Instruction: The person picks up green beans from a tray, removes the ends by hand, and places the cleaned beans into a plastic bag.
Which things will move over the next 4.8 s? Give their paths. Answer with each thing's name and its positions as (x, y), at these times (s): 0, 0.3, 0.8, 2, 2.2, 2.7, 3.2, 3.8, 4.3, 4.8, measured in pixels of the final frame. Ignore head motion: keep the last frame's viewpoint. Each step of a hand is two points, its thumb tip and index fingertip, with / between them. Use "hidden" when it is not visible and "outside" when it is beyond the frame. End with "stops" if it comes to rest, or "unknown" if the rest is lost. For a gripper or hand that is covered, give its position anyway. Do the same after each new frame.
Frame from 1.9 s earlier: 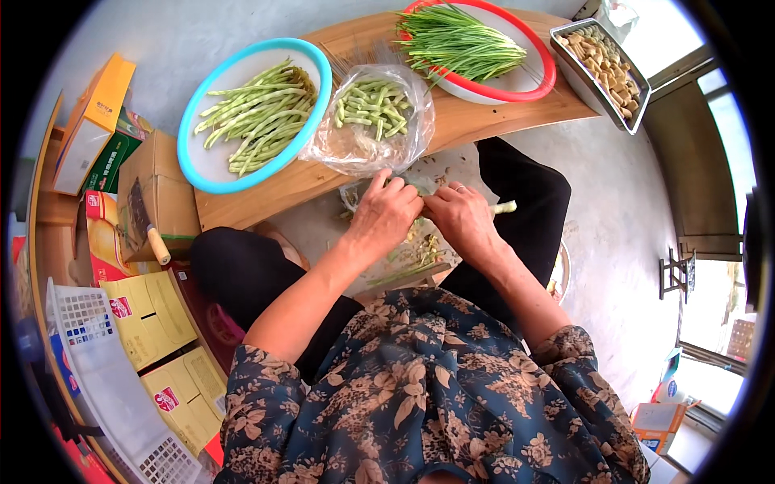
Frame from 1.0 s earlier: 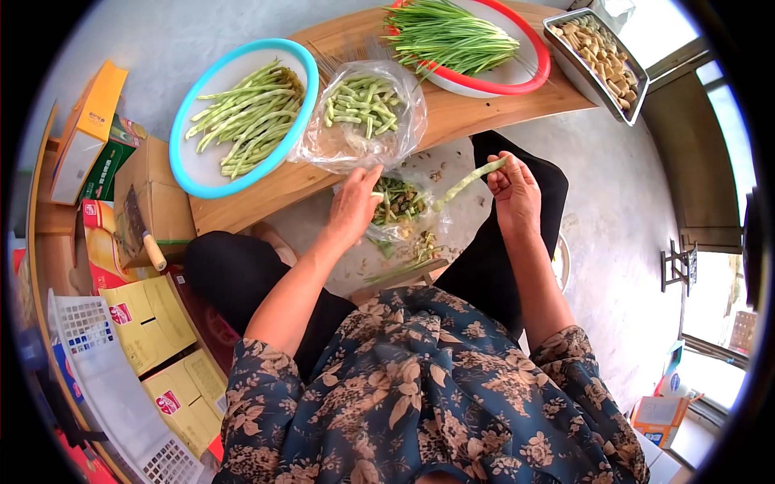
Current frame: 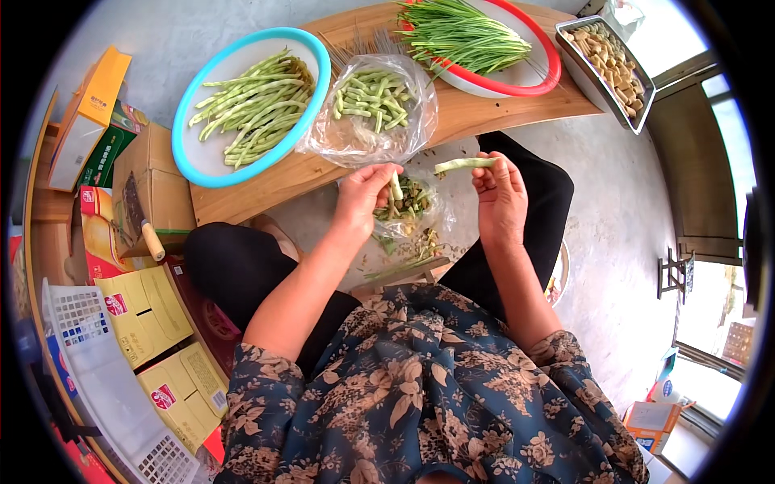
green bean: (464, 163) (432, 189) (405, 171) (413, 194) (417, 200) (421, 184) (408, 202) (402, 188) (405, 198) hidden
left hand: (396, 168)/(403, 174) (427, 191)/(427, 196) (401, 171)/(403, 177) (410, 198)/(419, 201) (417, 201)/(417, 206) (410, 185)/(416, 189) (410, 192)/(415, 196) (401, 178)/(398, 185) (406, 189)/(406, 199) (363, 95)/(376, 107)
right hand: (498, 162)/(488, 156) (449, 162)/(439, 160) (424, 199)/(422, 194) (438, 183)/(441, 163) (428, 182)/(424, 175) (442, 179)/(439, 175) (418, 185)/(420, 187) (422, 195)/(423, 190) (435, 187)/(440, 182) (443, 204)/(442, 188)

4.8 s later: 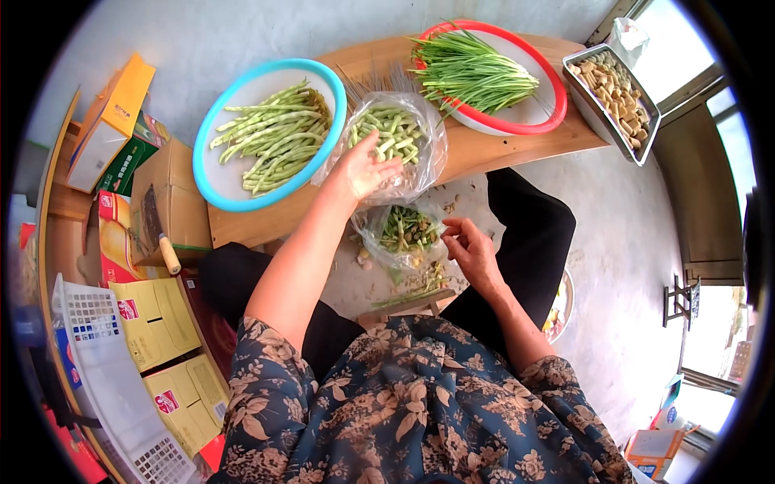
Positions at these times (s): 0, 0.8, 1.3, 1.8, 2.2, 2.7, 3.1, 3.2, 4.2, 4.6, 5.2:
green bean: hidden hidden hidden (383, 172) (428, 204) (453, 202) (420, 208) (415, 213) (453, 218) (456, 219) (436, 226)
left hand: (376, 132)/(388, 144) (282, 152)/(287, 146) (265, 136)/(265, 135) (380, 177)/(392, 173) (408, 216)/(418, 214) (398, 230)/(404, 216) (394, 216)/(397, 207) (399, 217)/(402, 210) (372, 206)/(382, 202) (405, 237)/(409, 226) (408, 230)/(407, 227)
right hand: (448, 240)/(448, 224) (453, 238)/(452, 232) (446, 239)/(444, 234) (426, 187)/(420, 179) (438, 180)/(431, 186) (492, 171)/(484, 176) (466, 206)/(475, 188) (420, 233)/(424, 201) (498, 175)/(487, 177) (502, 178)/(488, 179) (420, 235)/(417, 224)

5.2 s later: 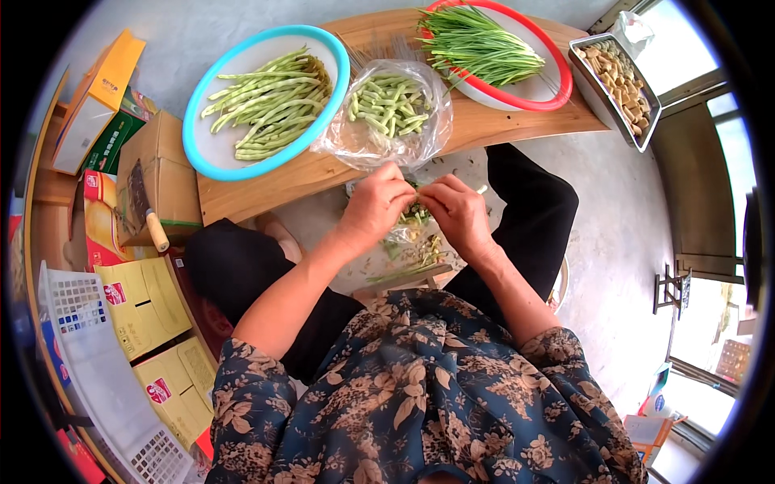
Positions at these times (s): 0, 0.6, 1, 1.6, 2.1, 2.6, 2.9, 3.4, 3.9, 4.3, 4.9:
green bean: (442, 196) (477, 192) (470, 190) (474, 182) (443, 195) (454, 197) (418, 216) (385, 216) hidden hidden hidden
left hand: (413, 199)/(412, 196) (392, 192)/(394, 177) (439, 210)/(440, 197) (395, 168)/(405, 174) (433, 204)/(428, 200) (399, 174)/(406, 179) (419, 188)/(430, 205) (384, 194)/(389, 201) (373, 209)/(376, 209) (380, 221)/(384, 218) (394, 228)/(398, 230)
right hand: (426, 205)/(423, 193) (516, 165)/(504, 161) (509, 171)/(500, 167) (509, 177)/(500, 173) (468, 180)/(459, 178) (477, 189)/(468, 184) (433, 198)/(425, 197) (468, 189)/(461, 184) (433, 195)/(431, 196) (414, 229)/(410, 228) (413, 231)/(417, 227)

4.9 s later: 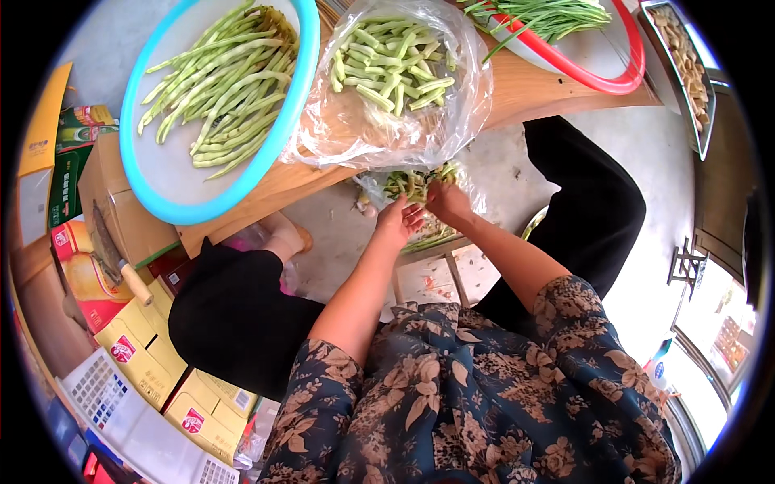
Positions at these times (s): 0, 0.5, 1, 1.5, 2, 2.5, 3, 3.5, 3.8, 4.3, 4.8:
green bean: hidden hidden hidden hidden hidden hidden hidden hidden hidden (183, 63) (432, 208)
clear plastic bag of snapped beans: (394, 85) (394, 85) (394, 85) (394, 85) (394, 85) (398, 61) (390, 76) stops
left hand: (405, 198)/(411, 200) (400, 158)/(396, 163) (404, 162)/(402, 170) (395, 207)/(394, 209) (359, 87)/(356, 77) (346, 133)/(328, 100) (236, 125)/(241, 108) (219, 71)/(195, 35) (216, 87)/(211, 69) (181, 100)/(178, 103) (415, 214)/(434, 219)
right hand: (428, 202)/(433, 197) (407, 159)/(412, 136) (423, 159)/(424, 148) (481, 202)/(477, 203) (484, 125)/(474, 111) (453, 78)/(446, 85) (503, 157)/(494, 160) (492, 167)/(484, 168) (487, 168)/(478, 167) (496, 176)/(486, 174) (476, 155)/(444, 135)

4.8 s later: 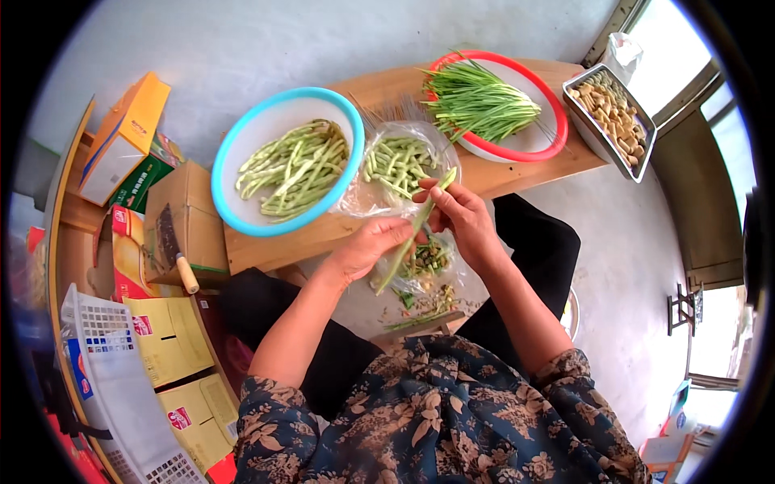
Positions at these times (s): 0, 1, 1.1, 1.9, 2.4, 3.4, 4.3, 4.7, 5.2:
green bean: (418, 226) (418, 257) (418, 257) (448, 234) (467, 222) (461, 262) (519, 235) (484, 249) (467, 245)
left hand: (409, 227)/(420, 237) (412, 252)/(415, 245) (413, 253)/(415, 246) (381, 225)/(384, 225) (410, 231)/(418, 242) (423, 257)/(422, 250) (412, 258)/(418, 246) (435, 244)/(434, 235) (446, 263)/(446, 254)
right hand: (437, 193)/(424, 190) (423, 257)/(425, 250) (422, 257)/(424, 250) (500, 196)/(483, 195) (543, 193)/(528, 188) (436, 262)/(438, 259) (565, 217)/(555, 212) (531, 225)/(520, 220) (508, 225)/(498, 220)

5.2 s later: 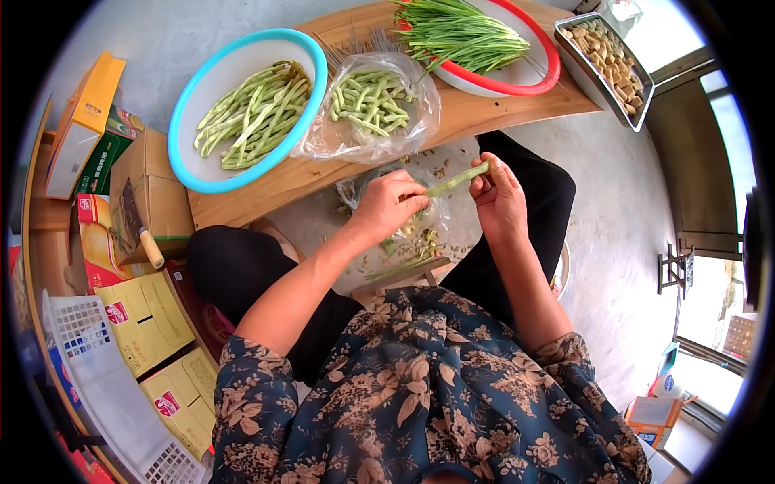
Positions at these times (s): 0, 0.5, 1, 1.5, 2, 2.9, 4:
green bean: (451, 183) (445, 175) (439, 183) (431, 174) (434, 169) (389, 170) (376, 178)
left hand: (427, 204)/(426, 194) (411, 178)/(418, 182) (425, 188)/(431, 194) (419, 180)/(425, 188) (400, 166)/(405, 173) (392, 163)/(393, 171) (376, 152)/(382, 165)
right hand: (497, 161)/(484, 156) (501, 164)/(491, 160) (463, 155)/(452, 157) (462, 163)/(450, 160) (467, 160)/(458, 157) (414, 187)/(416, 178) (413, 204)/(417, 192)

